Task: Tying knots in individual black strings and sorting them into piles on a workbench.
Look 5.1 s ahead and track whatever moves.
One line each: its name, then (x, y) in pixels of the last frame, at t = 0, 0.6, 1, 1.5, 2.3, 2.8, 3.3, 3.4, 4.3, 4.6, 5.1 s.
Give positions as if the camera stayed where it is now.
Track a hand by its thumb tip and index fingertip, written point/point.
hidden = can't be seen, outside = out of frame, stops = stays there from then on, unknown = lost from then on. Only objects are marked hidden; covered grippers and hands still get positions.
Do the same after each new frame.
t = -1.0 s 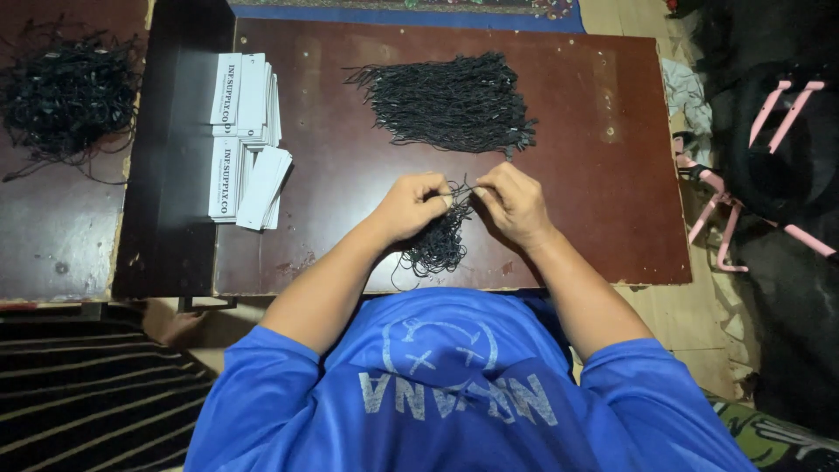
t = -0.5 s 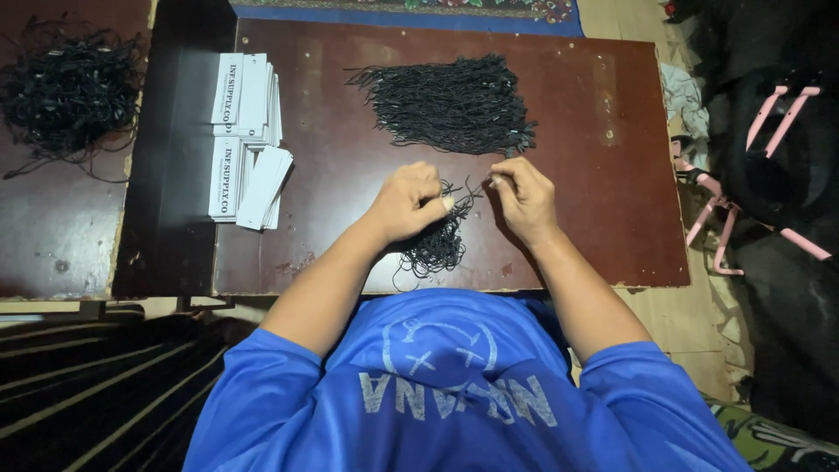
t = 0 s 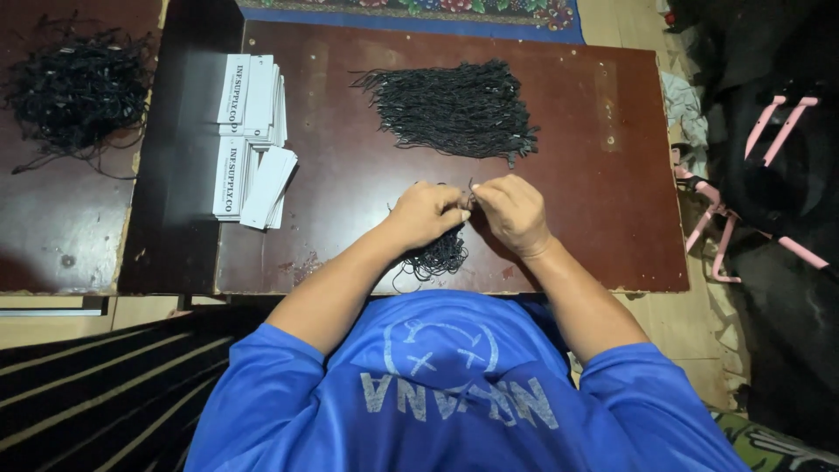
black string: (468, 198) (473, 189) (470, 170) (460, 165) (456, 170) (458, 167) (463, 167) (464, 168) hidden hidden hidden
left hand: (465, 214)/(466, 209) (454, 207)/(457, 202) (435, 173)/(434, 175) (408, 164)/(398, 164) (394, 169)/(393, 172) (394, 166)/(395, 178) (422, 187)/(423, 185) (425, 187)/(425, 183) (459, 219)/(443, 197) (439, 209)/(432, 197) (469, 225)/(471, 178)
right hand: (477, 190)/(474, 192) (494, 180)/(495, 182) (511, 170)/(512, 169) (513, 167)/(512, 166) (524, 176)/(513, 180) (525, 174)/(512, 178) (513, 185)/(507, 186) (515, 180)/(506, 181) (474, 208)/(475, 207) (454, 226)/(470, 229) (473, 203)/(474, 206)

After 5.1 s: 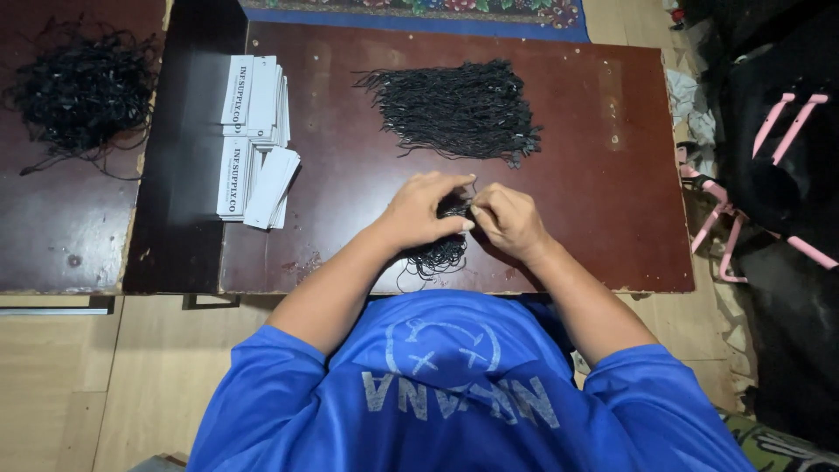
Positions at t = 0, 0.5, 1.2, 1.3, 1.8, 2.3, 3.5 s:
black string: (468, 207) (477, 192) (468, 155) (468, 155) (469, 160) (460, 166) (457, 172)
left hand: (471, 226)/(473, 179) (467, 205)/(469, 208) (416, 160)/(418, 159) (412, 156)/(411, 155) (410, 161)/(406, 162) (402, 165)/(390, 167) (396, 168)/(389, 172)
right hand: (474, 205)/(476, 207) (499, 181)/(489, 179) (527, 164)/(521, 159) (527, 165)/(520, 159) (536, 161)/(530, 157) (525, 169)/(520, 166) (522, 175)/(518, 171)

